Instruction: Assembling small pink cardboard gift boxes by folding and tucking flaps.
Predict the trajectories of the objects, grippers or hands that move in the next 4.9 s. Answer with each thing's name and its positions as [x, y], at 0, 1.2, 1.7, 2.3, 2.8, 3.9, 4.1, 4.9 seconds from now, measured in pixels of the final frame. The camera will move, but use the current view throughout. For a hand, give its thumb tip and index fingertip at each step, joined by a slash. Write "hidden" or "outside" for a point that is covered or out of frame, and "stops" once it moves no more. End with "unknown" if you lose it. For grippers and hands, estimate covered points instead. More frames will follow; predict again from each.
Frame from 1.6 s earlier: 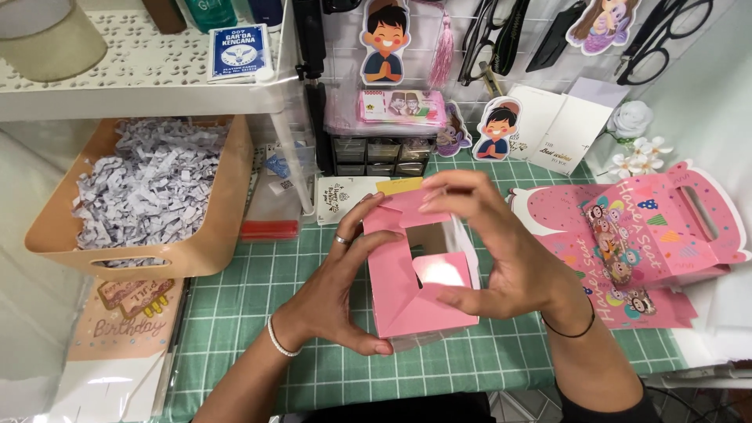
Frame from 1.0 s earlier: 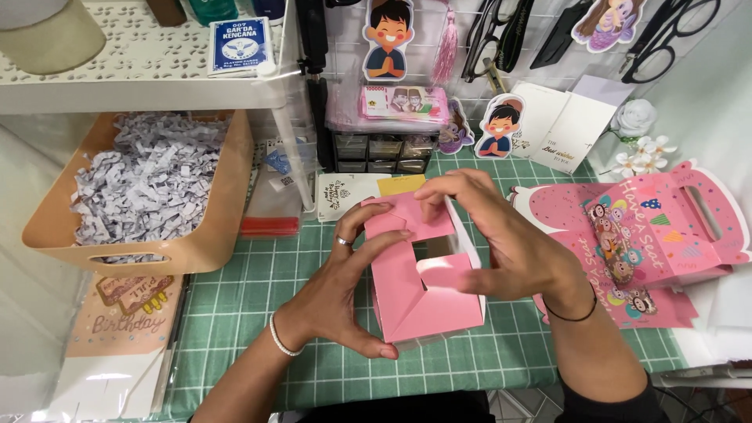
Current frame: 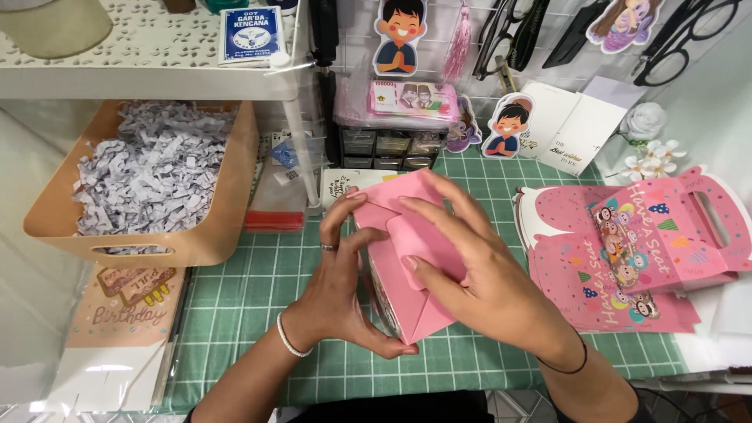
pink cardboard gift box: [414, 256] [407, 258] [410, 269] [390, 253] [468, 301] [363, 284] hidden hidden
left hand: [414, 351]/[382, 236] [422, 348]/[376, 255] [413, 361]/[379, 243] [296, 220]/[362, 199] [333, 282]/[384, 201] [331, 382]/[338, 321] unknown
right hand: [411, 263]/[397, 205] [420, 258]/[414, 205] [474, 288]/[442, 201] [428, 302]/[508, 210] [469, 352]/[500, 256] [373, 378]/[430, 299] unknown

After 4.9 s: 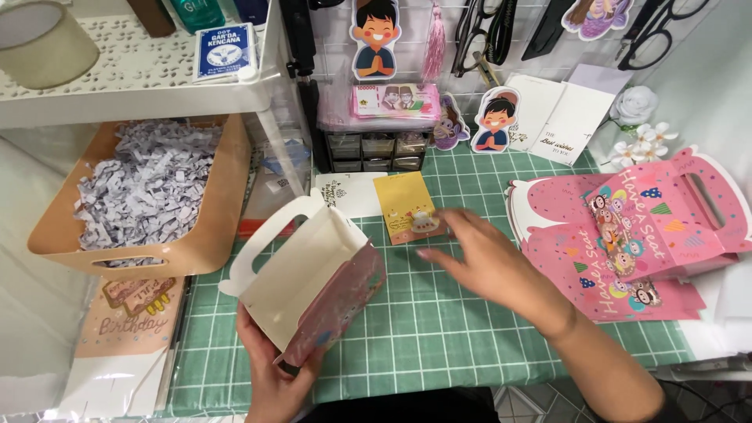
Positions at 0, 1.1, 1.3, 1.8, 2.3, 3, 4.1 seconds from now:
pink cardboard gift box: hidden [316, 285] [316, 285] [316, 285] [304, 295] stops
yellow greeting card: [408, 207] [416, 206] [415, 206] [415, 203] [401, 204] [385, 196] [385, 193]
right hand: [417, 250]/[435, 207] [401, 232]/[435, 192] [400, 234]/[439, 188] [402, 236]/[432, 183] [407, 241]/[406, 188] [397, 224]/[379, 188] [406, 218]/[407, 181]

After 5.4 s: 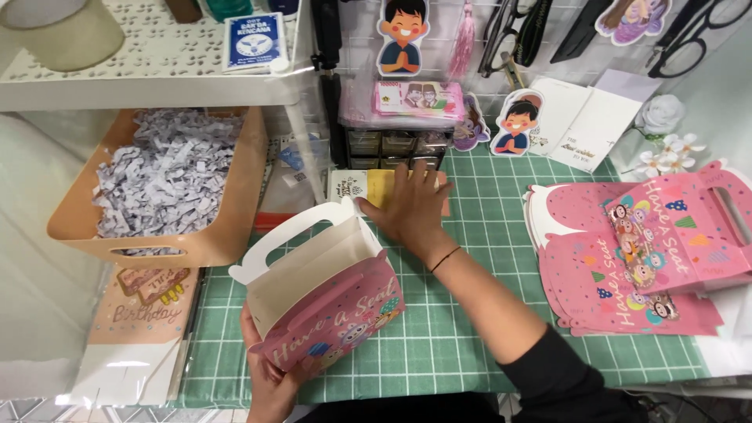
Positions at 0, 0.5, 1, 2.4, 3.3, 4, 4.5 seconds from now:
pink cardboard gift box: [323, 294] [322, 298] [339, 299] [423, 257] [424, 264] [425, 268] [425, 258]
left hand: [314, 356]/[258, 290] [309, 361]/[255, 294] [331, 370]/[273, 295] [385, 311]/[372, 230] [386, 314]/[373, 231] [385, 315]/[372, 234] [385, 319]/[363, 225]
right hand: [356, 205]/[404, 175] [366, 202]/[407, 178] [411, 249]/[390, 202] [524, 159]/[526, 157] [505, 151]/[529, 142] [518, 148]/[533, 145] [544, 127]/[549, 123]

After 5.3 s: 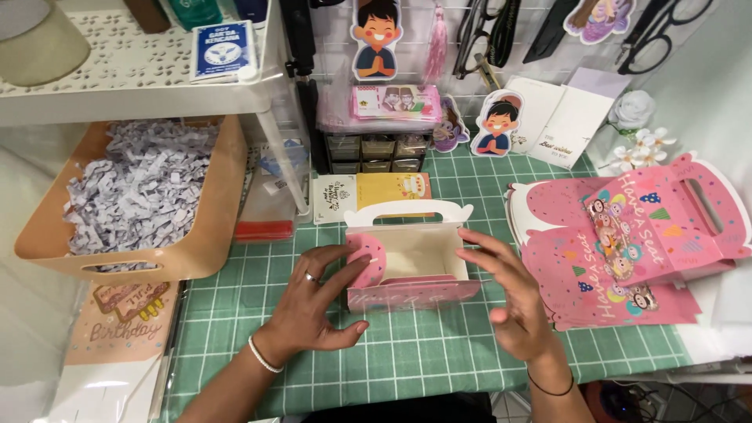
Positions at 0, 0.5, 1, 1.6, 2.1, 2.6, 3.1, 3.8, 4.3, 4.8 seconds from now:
left hand: [368, 321]/[364, 262] [362, 320]/[350, 257] [369, 327]/[364, 260] [361, 314]/[343, 250] [363, 322]/[357, 255] [358, 299]/[357, 269] [358, 294]/[353, 282] [342, 237]/[349, 197] [375, 240]/[376, 225] [378, 255]/[381, 230]
right hand: [498, 314]/[458, 251] [457, 292]/[458, 258] [456, 295]/[463, 250] [457, 282]/[465, 250] [453, 283]/[462, 251] [458, 280]/[457, 264] [468, 275]/[465, 267] [454, 270]/[453, 269] [440, 272]/[446, 262] [442, 270]/[446, 264]

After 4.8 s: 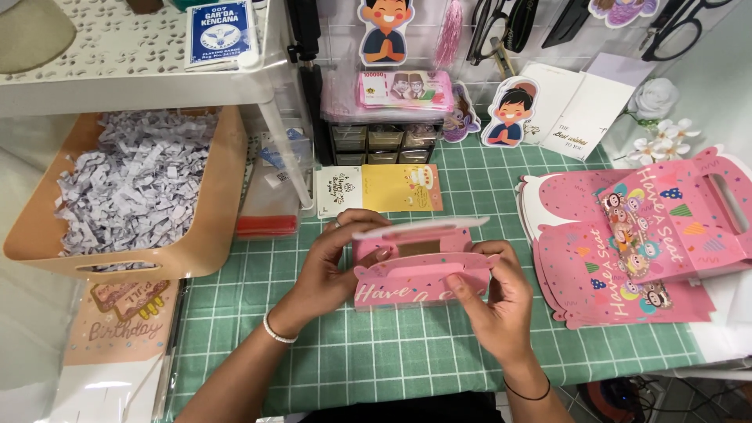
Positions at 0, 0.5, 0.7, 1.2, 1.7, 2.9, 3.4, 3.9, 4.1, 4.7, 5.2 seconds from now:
left hand: [388, 259]/[392, 232] [358, 254]/[395, 243] [388, 271]/[394, 253] [389, 264]/[393, 254] [389, 263]/[390, 251] [378, 266]/[385, 259] [374, 269]/[377, 264] [372, 265]/[383, 251] [372, 264]/[383, 252] [376, 278]/[384, 264] [382, 279]/[386, 256]
right hand: [455, 275]/[459, 268] [456, 267]/[460, 260] [454, 266]/[469, 250] [456, 255]/[475, 233] [449, 252]/[467, 230] [464, 252]/[455, 246] [471, 254]/[460, 251] [466, 252]/[460, 233] [462, 252]/[459, 238] [475, 248]/[462, 246] [472, 248]/[462, 246]

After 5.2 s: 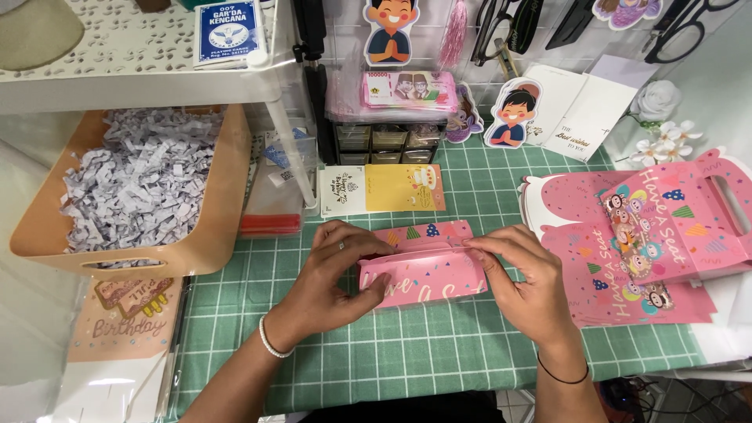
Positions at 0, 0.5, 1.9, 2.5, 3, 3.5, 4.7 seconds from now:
pink cardboard gift box: [421, 266] [421, 266] [457, 262] [470, 266] [474, 272] [466, 272] [429, 278]
left hand: [386, 278]/[391, 255] [378, 275]/[386, 254] [349, 241]/[360, 247] [360, 249]/[369, 249] [367, 255]/[373, 252] [369, 256]/[374, 253] [418, 362]/[401, 279]
right hand: [477, 248]/[466, 245] [478, 247]/[467, 246] [532, 199]/[534, 198] [529, 199]/[536, 194] [519, 202]/[528, 196] [518, 202]/[525, 198] [466, 213]/[467, 206]

